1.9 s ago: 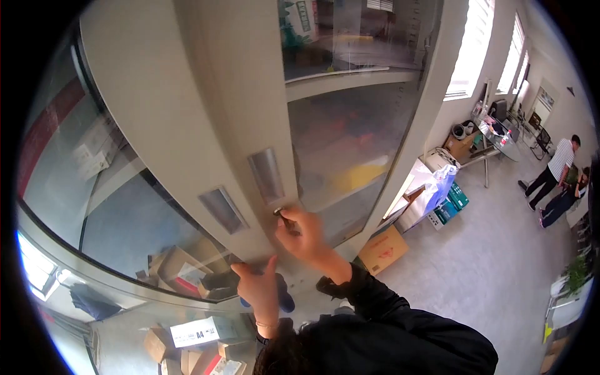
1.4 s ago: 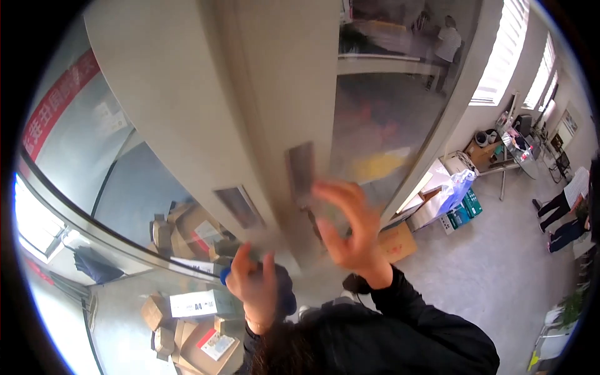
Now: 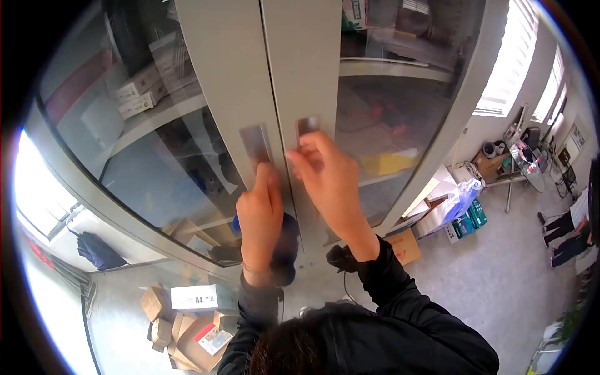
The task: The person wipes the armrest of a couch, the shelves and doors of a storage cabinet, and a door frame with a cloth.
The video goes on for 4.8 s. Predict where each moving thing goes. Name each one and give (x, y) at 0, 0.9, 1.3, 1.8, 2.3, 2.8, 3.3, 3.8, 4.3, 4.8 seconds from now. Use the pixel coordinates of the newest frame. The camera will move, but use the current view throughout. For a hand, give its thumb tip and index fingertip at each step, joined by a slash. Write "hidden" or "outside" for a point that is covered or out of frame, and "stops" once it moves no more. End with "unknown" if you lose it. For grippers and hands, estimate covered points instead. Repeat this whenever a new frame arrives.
blue cloth: (285, 246) (296, 228) (307, 267) (313, 257) (297, 218) (293, 216) (268, 192) (290, 210) (296, 239) (292, 173)
grey glass-panelled cabinet door: (155, 127) (165, 124) (169, 114) stops
left hand: (274, 177)/(273, 175) (288, 180)/(272, 165) (282, 222)/(279, 215) (251, 245)/(259, 241) (253, 238)/(243, 228) (257, 221)/(250, 221) (270, 191)/(255, 180) (294, 208)/(271, 196) (290, 243)/(286, 231) (266, 176)/(252, 172)
right hand: (291, 155)/(303, 148) (304, 160)/(304, 148) (317, 238)/(318, 228) (348, 258)/(348, 252) (334, 214)/(339, 203) (320, 206)/(330, 203) (305, 198)/(311, 203) (317, 203)/(326, 210) (314, 234)/(325, 240) (318, 142)/(332, 127)

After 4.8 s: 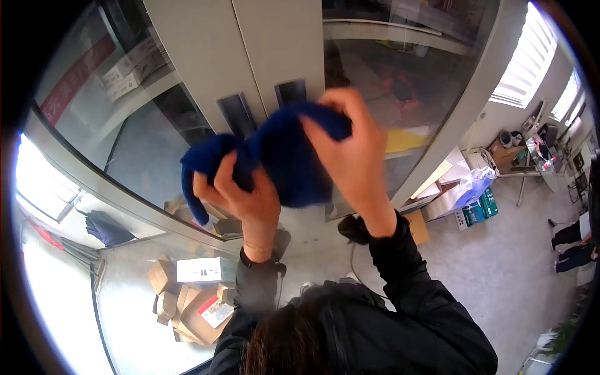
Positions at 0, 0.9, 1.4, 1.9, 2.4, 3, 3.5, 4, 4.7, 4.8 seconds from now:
blue cloth: (272, 155) (267, 150) (384, 65) (433, 107) (423, 58) (432, 23) (398, 141) outside (461, 21) (438, 56)
left hand: (247, 157)/(228, 154) (263, 154)/(251, 141) (380, 81)/(385, 34) (438, 117)/(453, 85) (426, 78)/(410, 36) (420, 44)/(412, 1) (401, 155)/(402, 131) (401, 76)/(370, 33) (457, 80)/(454, 45) (423, 111)/(423, 83)
right hand: (302, 120)/(319, 101) (291, 129)/(309, 120) (434, 57)/(447, 66) (467, 114)/(468, 121) (429, 78)/(460, 59) (436, 35)/(474, 12) (407, 159)/(431, 144) (370, 1)/outside (471, 22)/outside (452, 63)/(470, 28)

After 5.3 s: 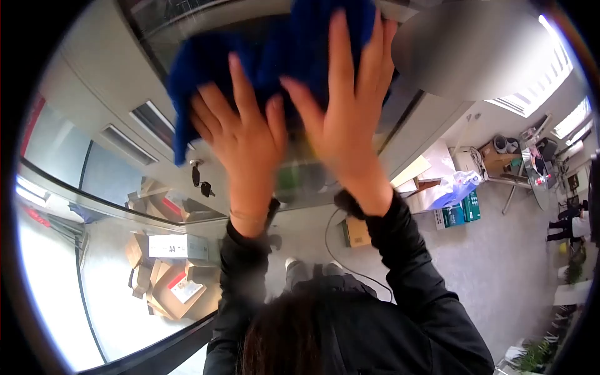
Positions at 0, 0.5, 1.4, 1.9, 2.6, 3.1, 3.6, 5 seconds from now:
blue cloth: (272, 61) (305, 179) (395, 143) (527, 24) (354, 260) (277, 348) outside outside
left hand: (276, 95)/(235, 58) (303, 201)/(298, 183) (384, 161)/(394, 134) unknown
right hand: (300, 77)/(329, 24) (319, 193)/(326, 174) (408, 160)/(440, 139) unknown

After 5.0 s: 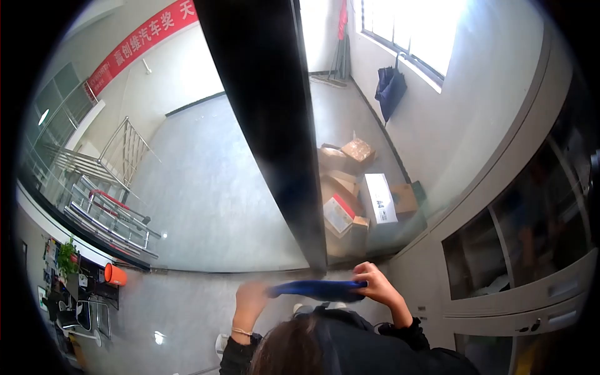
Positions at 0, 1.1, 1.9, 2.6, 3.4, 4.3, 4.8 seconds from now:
blue cloth: (319, 290) (261, 112) hidden (275, 145) (303, 221) (289, 205) (257, 158)
left hand: (268, 292)/(269, 285) (265, 135)/(233, 117) unknown
right hand: (354, 287)/(353, 278) (273, 129)/(297, 94) unknown

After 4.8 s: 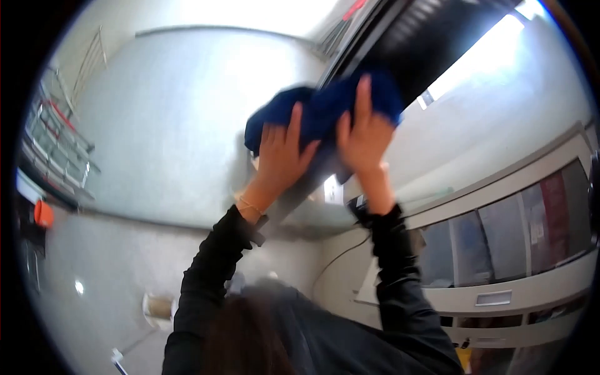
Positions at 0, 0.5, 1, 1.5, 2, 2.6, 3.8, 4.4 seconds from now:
blue cloth: (323, 114) (329, 138) (335, 162) (401, 292) (464, 320) (452, 240) (503, 129) (496, 131)
grey glass-panelled cabinet door: (497, 239) (497, 239) (497, 239) (497, 239) (509, 239) (474, 165) (466, 127) (459, 125)

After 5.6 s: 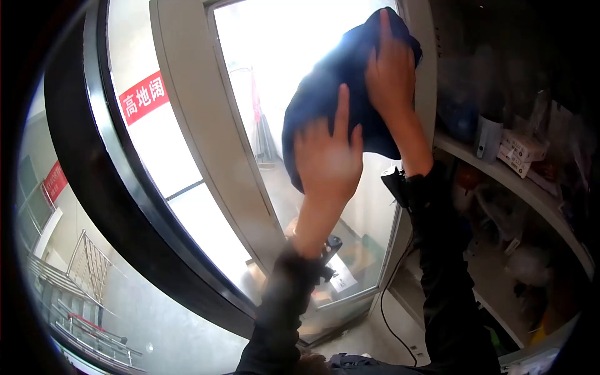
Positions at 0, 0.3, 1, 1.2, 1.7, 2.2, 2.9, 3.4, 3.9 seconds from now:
blue cloth: (342, 98) (278, 125) (353, 129) (355, 210) (353, 166) (352, 256) (374, 213) (345, 292) (343, 269)
left hand: (354, 129)/(340, 88) (288, 180)/(258, 152) (344, 117)/(322, 90) (341, 220)/(325, 202) (346, 175)/(322, 150) (343, 258)/(336, 241) (364, 238)/(349, 221) (335, 311)/(337, 298) (344, 295)/(336, 281)
right hand: (371, 47)/(383, 11) (272, 83)/(270, 39) (376, 84)/(393, 62) (373, 190)/(390, 165) (374, 144)/(395, 119) (365, 249)/(374, 234) (377, 200)/(401, 175) (355, 291)/(358, 276) (323, 270)/(319, 266)

